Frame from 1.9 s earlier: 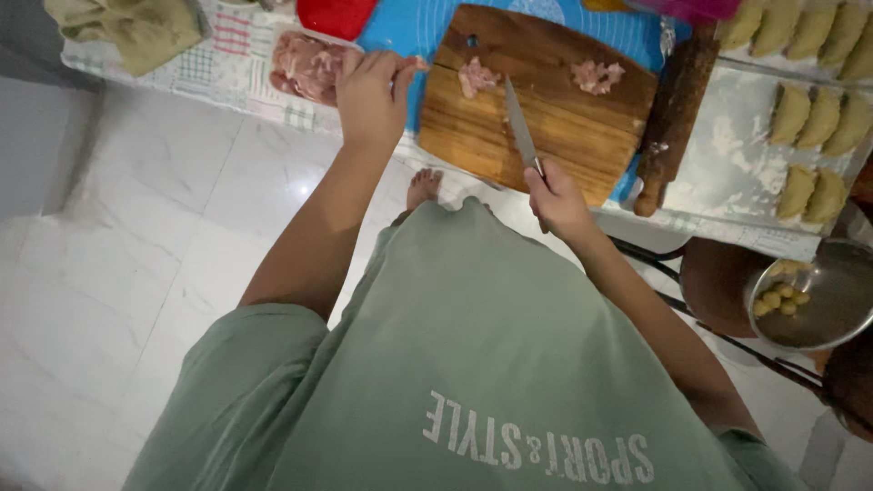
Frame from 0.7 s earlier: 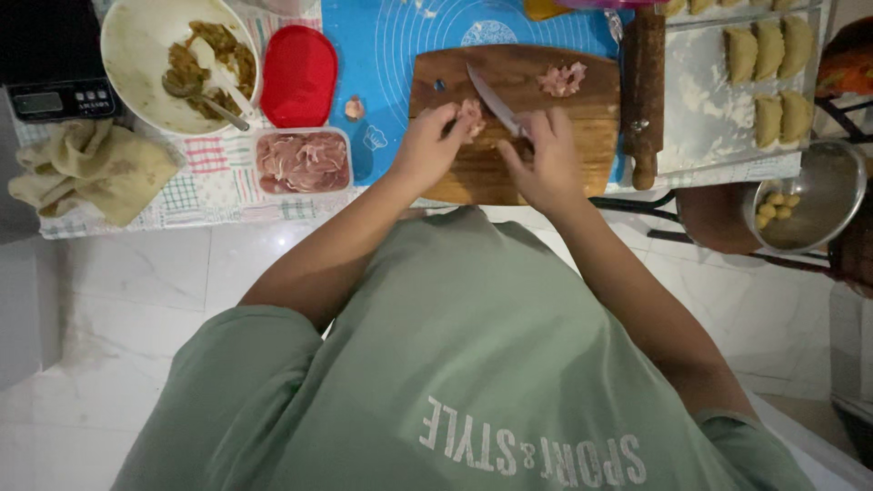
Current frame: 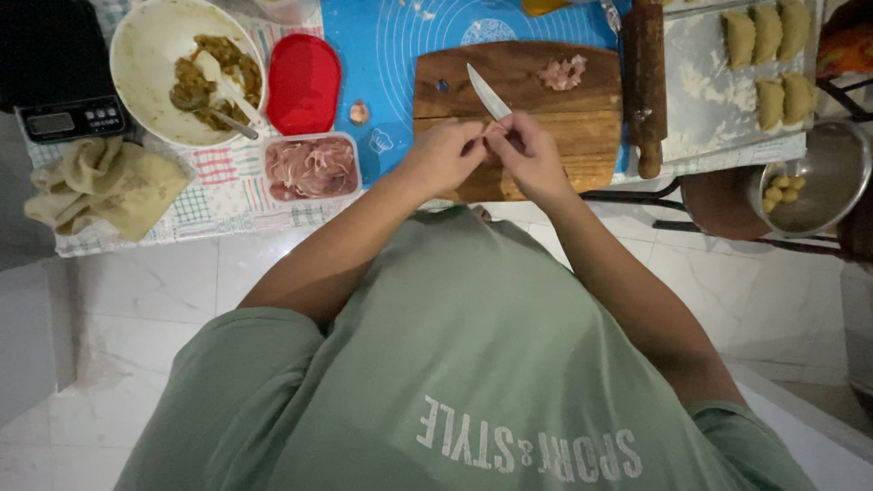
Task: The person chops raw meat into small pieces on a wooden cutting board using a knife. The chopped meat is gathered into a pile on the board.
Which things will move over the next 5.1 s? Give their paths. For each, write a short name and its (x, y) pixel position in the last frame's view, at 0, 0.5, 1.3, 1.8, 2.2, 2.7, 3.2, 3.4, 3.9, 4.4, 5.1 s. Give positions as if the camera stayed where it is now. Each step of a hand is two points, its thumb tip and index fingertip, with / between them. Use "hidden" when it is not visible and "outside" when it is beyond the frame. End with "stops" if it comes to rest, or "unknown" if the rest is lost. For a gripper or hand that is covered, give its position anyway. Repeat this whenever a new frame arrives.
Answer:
kitchen knife with black handle: (499, 112) (512, 124) (549, 149) (526, 162) (516, 149) (514, 136) (522, 139) (532, 159) (560, 161) (571, 109) (596, 90)
larger piece of raw pink meat: (486, 131) (486, 127) (522, 120) (521, 118) (522, 118) (523, 116) (516, 122) (505, 125) (478, 133) stops
small strip of raw pink meat: hidden hidden hidden hidden hidden hidden (524, 105) (525, 111) (525, 125) (542, 138) (553, 130)
left hand: (485, 146)/(482, 147) (486, 121)/(486, 132) (506, 144)/(507, 116) (507, 132)/(501, 123) (506, 130)/(502, 124) (504, 132)/(503, 124) (486, 132)/(485, 126) (478, 131)/(481, 108) (526, 133)/(523, 120) (543, 149)/(540, 129) (540, 126)/(542, 127)
right hand: (493, 139)/(494, 136) (530, 141)/(538, 141) (552, 179)/(559, 171) (528, 194)/(539, 191) (514, 176)/(527, 177) (518, 169)/(528, 171) (524, 170)/(535, 172) (537, 183)/(545, 190) (562, 184)/(562, 199) (549, 143)/(550, 145) (573, 127)/(569, 130)

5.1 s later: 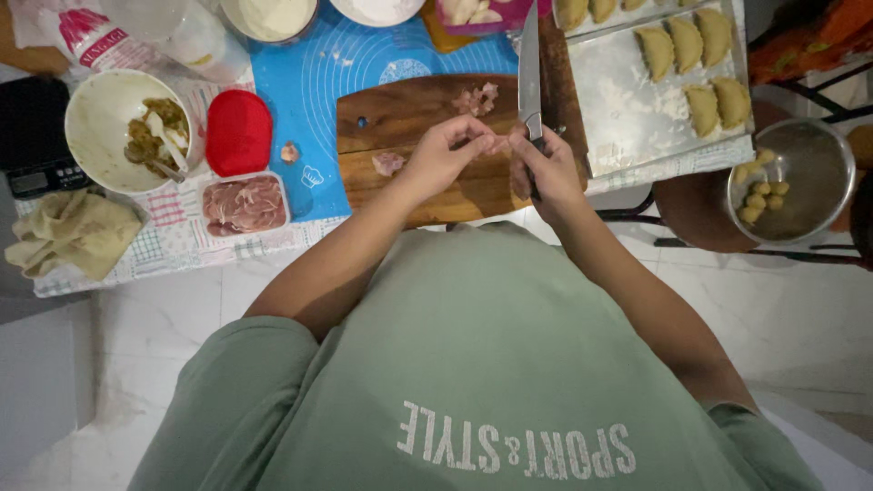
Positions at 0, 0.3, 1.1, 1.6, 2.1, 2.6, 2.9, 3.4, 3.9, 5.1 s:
kitchen knife with black handle: (531, 102) (528, 105) (483, 164) (477, 174) (518, 162) (478, 176) (458, 141) (464, 130) stops
small strip of raw pink meat: (499, 143) (498, 145) (443, 147) (445, 146) (470, 109) hidden hidden hidden hidden hidden
left hand: (488, 142)/(491, 142) (483, 142)/(485, 143) (441, 158)/(440, 142) (447, 148)/(439, 143) (473, 128)/(463, 91) (397, 173)/(390, 161) (410, 167)/(403, 160) (428, 161)/(424, 155) (423, 159)/(420, 151) (434, 168)/(429, 150)
right hand: (516, 138)/(515, 142) (515, 142)/(516, 144) (490, 190)/(496, 185) (488, 195)/(499, 191) (523, 189)/(529, 185) (490, 196)/(499, 192) (467, 164)/(479, 147) (432, 166)/(438, 158) (446, 160)/(454, 158) (452, 160)/(457, 167)

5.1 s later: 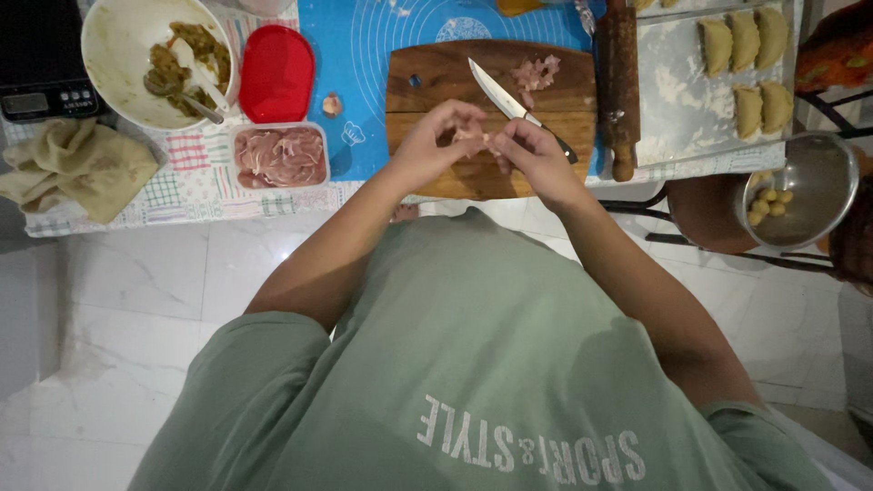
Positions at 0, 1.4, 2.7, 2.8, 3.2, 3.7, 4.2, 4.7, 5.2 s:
kitchen knife with black handle: (517, 110) (507, 131) (493, 169) (488, 161) (500, 176) (499, 174) (510, 169) (545, 154) (558, 160)
larger piece of raw pink meat: (477, 140) (461, 133) (473, 133) (473, 132) (474, 134) (472, 138) (458, 130) (445, 123) (430, 116)
left hand: (478, 146)/(476, 126) (456, 147)/(457, 123) (471, 144)/(471, 131) (471, 146)/(472, 135) (473, 142)/(470, 131) (471, 143)/(469, 132) (451, 132)/(446, 128) (478, 138)/(475, 103) (522, 98)/(519, 85)
right hand: (498, 141)/(501, 148) (515, 171)/(526, 156) (497, 208)/(505, 201) (492, 195)/(502, 191) (507, 209)/(513, 205) (508, 204)/(518, 198) (516, 190)/(527, 190) (547, 183)/(550, 197) (559, 186)/(553, 201)

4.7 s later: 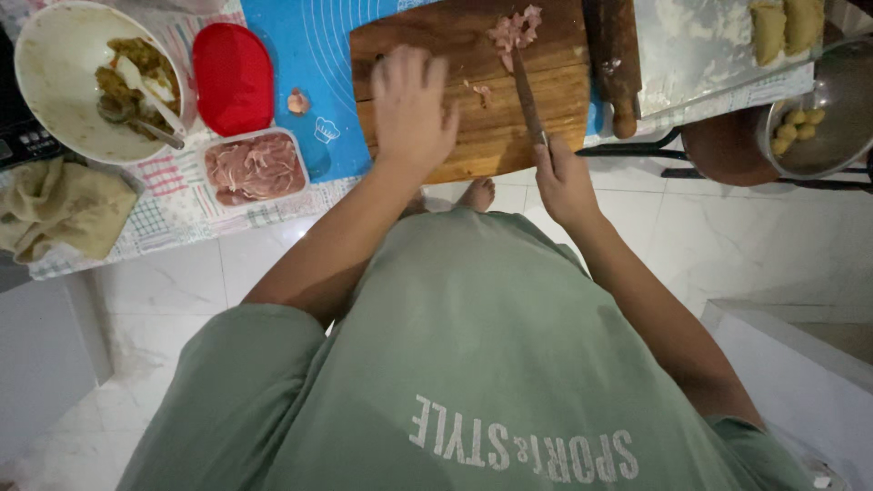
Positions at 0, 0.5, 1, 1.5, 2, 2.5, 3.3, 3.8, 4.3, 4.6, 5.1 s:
kitchen knife with black handle: (532, 115) (547, 119) (545, 102) (505, 80) (509, 90) (503, 80) (489, 91) (496, 90) stops
larger piece of raw pink meat: (417, 97) (400, 91) (400, 91) (400, 91) (400, 91) (400, 91) (406, 86) (443, 71) (427, 80) (427, 85) (437, 83)
left hand: (454, 108)/(443, 70) (497, 56)/(491, 41) (478, 60)/(471, 42) (459, 58)/(457, 45) (375, 57)/(372, 50) (293, 89)/(280, 86) (414, 95)/(399, 75) (435, 67)/(425, 60) (414, 82)/(411, 62) (415, 99)/(418, 79) (436, 85)/(430, 73)
right hand: (538, 147)/(544, 161) (551, 149)/(547, 165) (547, 138)/(544, 153) (510, 107)/(520, 112) (512, 112)/(521, 115) (507, 109)/(519, 113) (500, 119)/(512, 124) stops

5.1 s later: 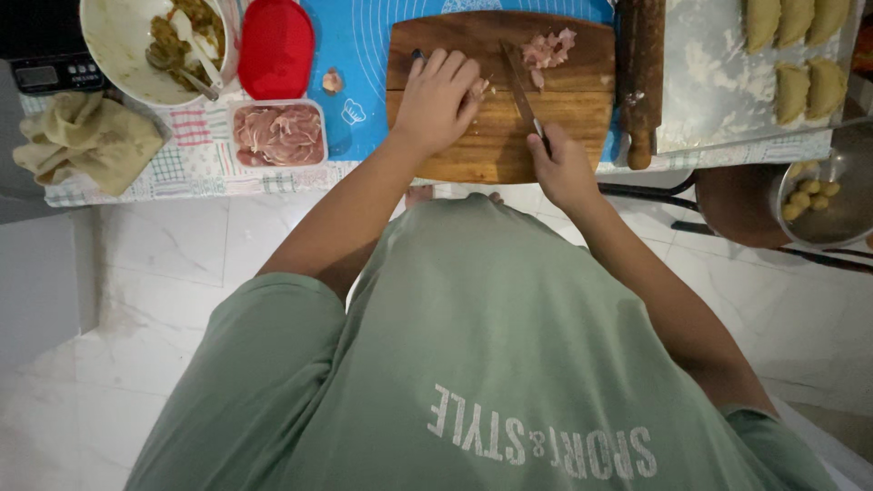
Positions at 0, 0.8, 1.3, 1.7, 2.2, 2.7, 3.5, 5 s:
kitchen knife with black handle: (528, 110) (530, 110) (501, 107) (507, 112) (501, 115) (504, 124) (496, 99) (525, 121)
left hand: (476, 90)/(472, 78) (477, 86)/(468, 57) (478, 100)/(478, 85) (474, 101)/(475, 86) (473, 92)/(474, 74) (467, 90)/(467, 79) (468, 86)/(465, 80) (481, 104)/(479, 98)
right hand: (530, 136)/(542, 144) (532, 135)/(540, 141) (509, 141)/(520, 135) (513, 143)/(527, 139) (513, 149)/(527, 145) (511, 153)/(524, 148) (504, 132)/(515, 130) (531, 143)/(539, 153)

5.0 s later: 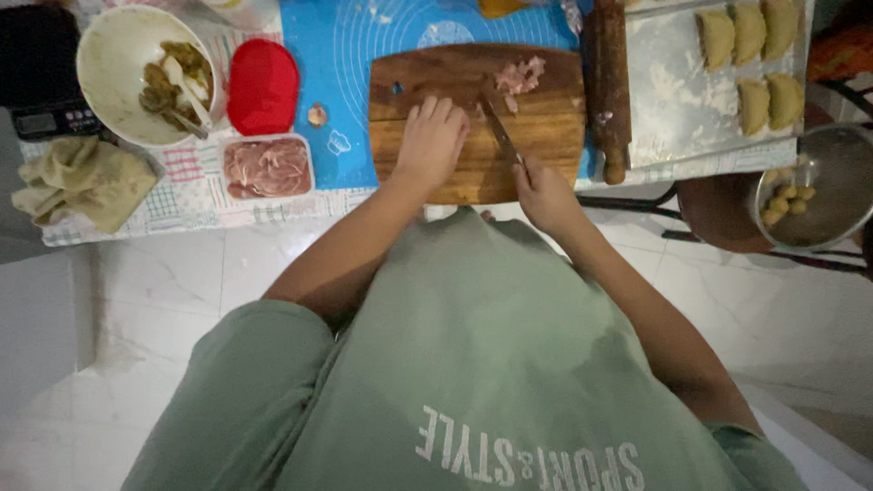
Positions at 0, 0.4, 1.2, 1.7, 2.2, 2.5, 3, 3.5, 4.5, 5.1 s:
kitchen knife with black handle: (507, 146) (510, 149) (513, 156) (513, 159) (515, 156) (514, 155) (495, 159) (519, 149) (494, 140) (494, 139)
small bit of raw pink meat: (482, 108) (482, 108) (482, 108) (482, 108) (482, 108) (482, 108) (482, 108) (482, 108) (466, 109) (464, 111)
left hand: (465, 131)/(462, 126) (453, 135)/(453, 125) (449, 146)/(450, 137) (459, 131)/(461, 129) (457, 141)/(458, 138) (389, 108)/(386, 101) (325, 114)/(326, 114) (419, 116)/(420, 96) (461, 110)/(457, 110) (464, 113)/(462, 110)
right hand: (515, 167)/(524, 175) (517, 171)/(528, 180) (522, 180)/(532, 189) (523, 184)/(533, 193) (524, 179)/(532, 186) (522, 179)/(529, 190) (505, 183)/(515, 190) (525, 177)/(531, 194) (501, 159)/(511, 167) (500, 160)/(509, 166)

